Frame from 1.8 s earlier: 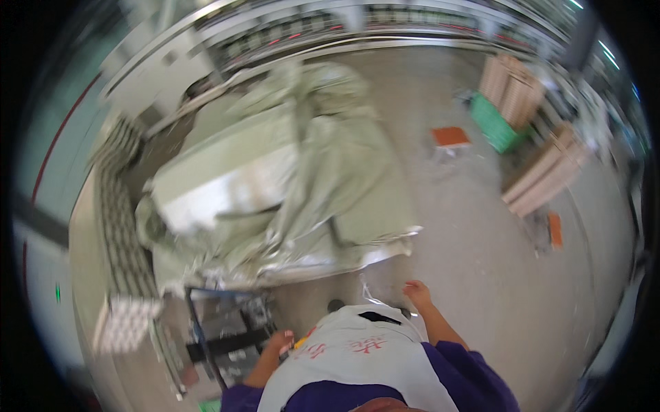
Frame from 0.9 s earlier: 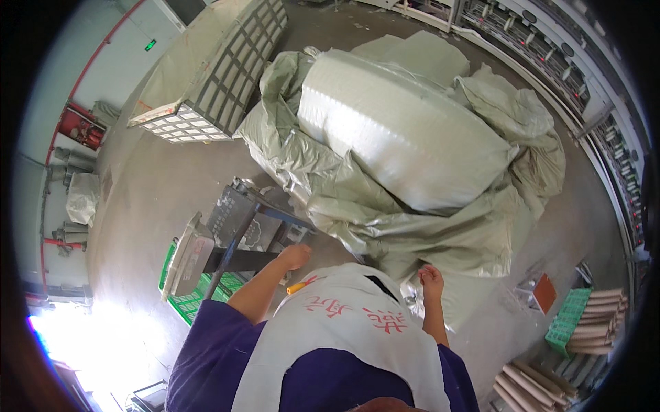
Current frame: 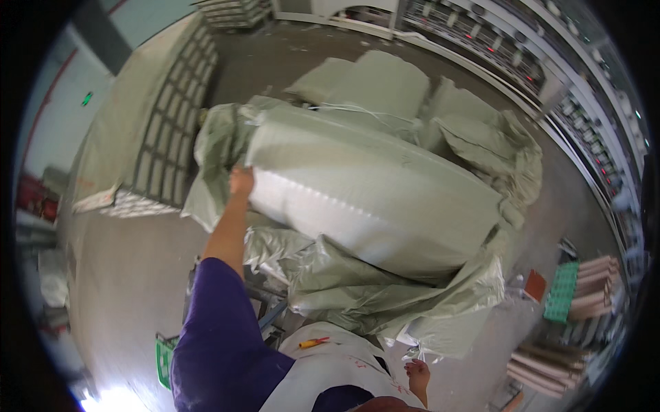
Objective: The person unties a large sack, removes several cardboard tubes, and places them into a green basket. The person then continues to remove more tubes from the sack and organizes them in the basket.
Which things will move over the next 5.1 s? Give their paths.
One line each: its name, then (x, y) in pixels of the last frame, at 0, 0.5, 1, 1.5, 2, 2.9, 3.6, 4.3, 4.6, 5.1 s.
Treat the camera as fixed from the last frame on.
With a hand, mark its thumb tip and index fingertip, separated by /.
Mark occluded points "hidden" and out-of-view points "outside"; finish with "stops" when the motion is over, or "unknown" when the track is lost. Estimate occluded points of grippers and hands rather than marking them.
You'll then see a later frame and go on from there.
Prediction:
large full green woven sack: (371, 191) (372, 193) (359, 201) (379, 204) (265, 244) stops
empty crumpled green woven sack: (387, 297) (387, 297) (387, 297) (387, 297) (387, 297) (471, 288) (467, 313) (368, 329) (340, 315) (358, 278)
left hand: (251, 168)/(240, 165) (256, 140)/(255, 148) (231, 174)/(232, 180) (278, 189)/(268, 169) (364, 305)/(366, 283) (423, 305)/(429, 288) (424, 373)/(457, 340) (370, 372)/(358, 363) (359, 386)/(323, 382) (335, 328)/(302, 300)
right hand: (413, 364)/(413, 360) (393, 376)/(395, 369) (393, 354)/(393, 347) (390, 361)/(392, 355) (389, 373)/(392, 366) (486, 333)/(484, 312) (508, 332)/(506, 313) (388, 375)/(374, 328) (368, 336)/(352, 298) (381, 294)/(363, 271)

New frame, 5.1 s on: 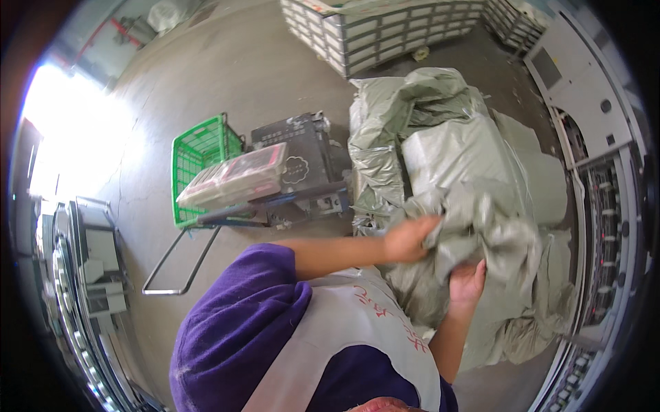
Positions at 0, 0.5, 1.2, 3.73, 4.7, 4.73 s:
large full green woven sack: (464, 160) (464, 160) (478, 210) (393, 263) (305, 302) (303, 303)
empty crumpled green woven sack: (469, 242) (386, 41) (440, 98) stops
left hand: (427, 251)/(440, 212) (403, 40)/(409, 22) (428, 110)/(434, 102) (350, 94)/(361, 106) (304, 167)/(317, 170) (304, 173)/(318, 173)
right hand: (480, 262)/(478, 242) (460, 304)/(469, 302) (528, 276)/(535, 275) (360, 365)/(357, 361) (287, 382)/(284, 378) (284, 381)/(282, 377)

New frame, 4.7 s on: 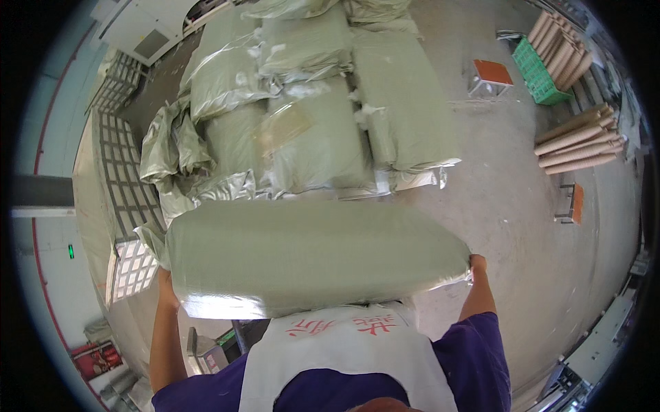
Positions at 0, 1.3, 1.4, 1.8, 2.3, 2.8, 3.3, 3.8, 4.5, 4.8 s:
large full green woven sack: (315, 255) (431, 251) (431, 246) (438, 247) (444, 249) (426, 246) stops
white plastic tie string: hidden (424, 249) (426, 245) (440, 250) (443, 251) (425, 248) (489, 268) (467, 266) stops
left hand: (171, 263)/(177, 252) (363, 235)/(360, 221) (360, 235)/(359, 225) (390, 242)/(396, 234) (391, 242)/(387, 238) (353, 155)/(350, 138) (448, 267)/(451, 259) (446, 260)/(445, 255) (451, 255)/(444, 253) (452, 267)/(448, 262)
right hand: (471, 256)/(469, 260) (495, 266)/(506, 258) (501, 261)/(520, 249) (482, 251)/(502, 236) (487, 260)/(498, 252) (484, 252)/(483, 251) (552, 316)/(546, 318) (479, 293)/(488, 287) (441, 299)/(437, 298) (429, 284)/(428, 283)

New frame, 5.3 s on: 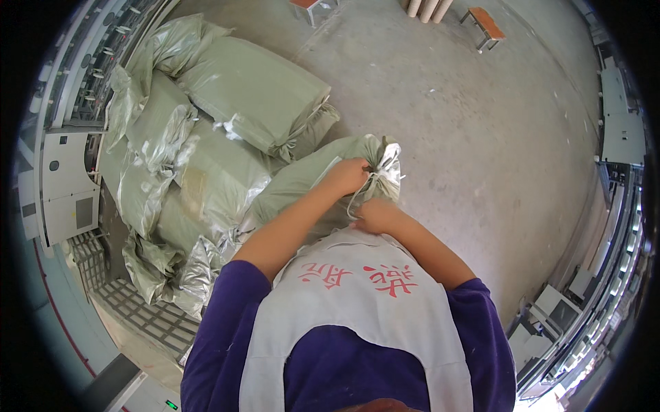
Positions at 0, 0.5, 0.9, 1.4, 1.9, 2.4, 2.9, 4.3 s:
large full green woven sack: (322, 187) (327, 184) (327, 182) (329, 178) (328, 174) (333, 175) (336, 183) (323, 188)
white plastic tie string: (368, 180) (368, 175) (369, 171) (383, 181) (376, 184) (378, 168) (372, 172) (330, 191)
left hand: (368, 176)/(364, 176) (364, 169)/(361, 168) (365, 159)/(363, 152) (381, 183)/(376, 182) (368, 198)/(370, 187) (355, 191)/(359, 181) (321, 185)/(321, 176) (281, 264)/(283, 272)
right hand: (353, 227)/(364, 222) (388, 199)/(385, 198) (387, 188)/(382, 189) (390, 182)/(383, 183) (389, 176)/(385, 179) (422, 126)/(418, 121) (455, 192)/(448, 184) (284, 235)/(269, 237)

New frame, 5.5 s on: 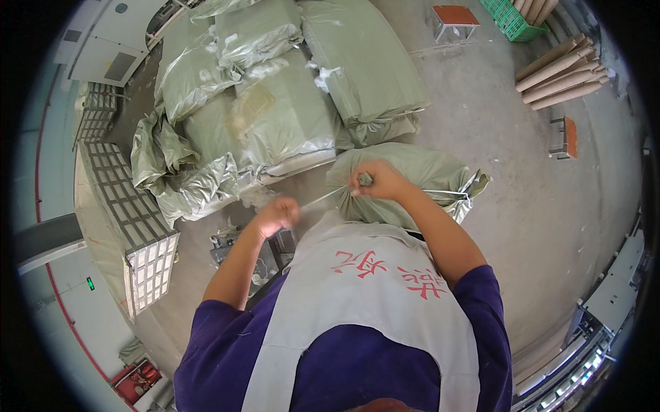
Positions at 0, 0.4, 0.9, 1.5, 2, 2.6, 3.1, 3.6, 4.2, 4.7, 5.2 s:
white plastic tie string: (345, 188) (385, 185) (349, 198) (365, 186) (406, 182) (410, 191) (416, 190) (412, 187) (411, 188) (418, 193) (417, 194)
left hand: (295, 210)/(288, 217) (394, 166)/(390, 164) (340, 233)/(337, 240) (312, 134)/(335, 140) (400, 170)/(411, 153) (400, 193)/(400, 190) (404, 212)/(397, 205) (402, 188)/(403, 185) (398, 185)/(397, 185) (407, 189)/(412, 186) (410, 187)/(412, 187)
right hand: (361, 199)/(351, 189) (379, 191)/(374, 177) (352, 189)/(348, 177) (411, 192)/(413, 183) (412, 193)/(414, 189) (417, 198)/(417, 194) (427, 183)/(431, 180) (415, 190)/(415, 191) (416, 191)/(417, 187) (422, 199)/(423, 197) (424, 197)/(426, 194)

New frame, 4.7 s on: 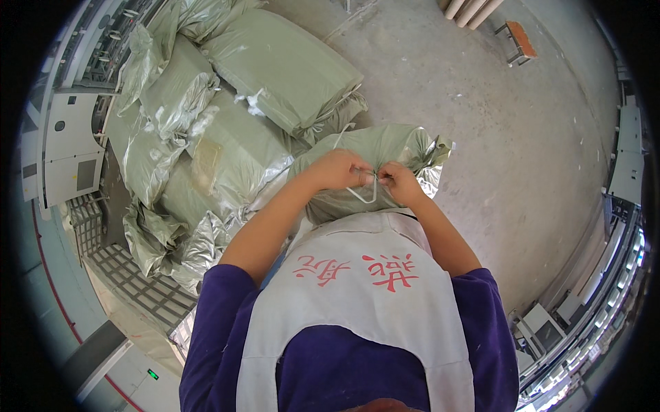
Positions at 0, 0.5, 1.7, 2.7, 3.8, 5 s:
large full green woven sack: (366, 169) (366, 167) (368, 166) (368, 164) (369, 164) (386, 164)
white plastic tie string: (374, 177) (377, 177) (374, 173) (376, 172) (373, 156) (362, 180)
left hand: (360, 180)/(364, 175) (367, 173)/(369, 173) (367, 165)/(370, 164) (370, 166)/(372, 163) (373, 150)/(369, 149) (366, 151)/(364, 148)
right hand: (383, 180)/(383, 177) (386, 176)/(386, 173) (379, 171)/(378, 167) (385, 173)/(384, 171) (375, 167)/(376, 168) (388, 212)/(371, 189)

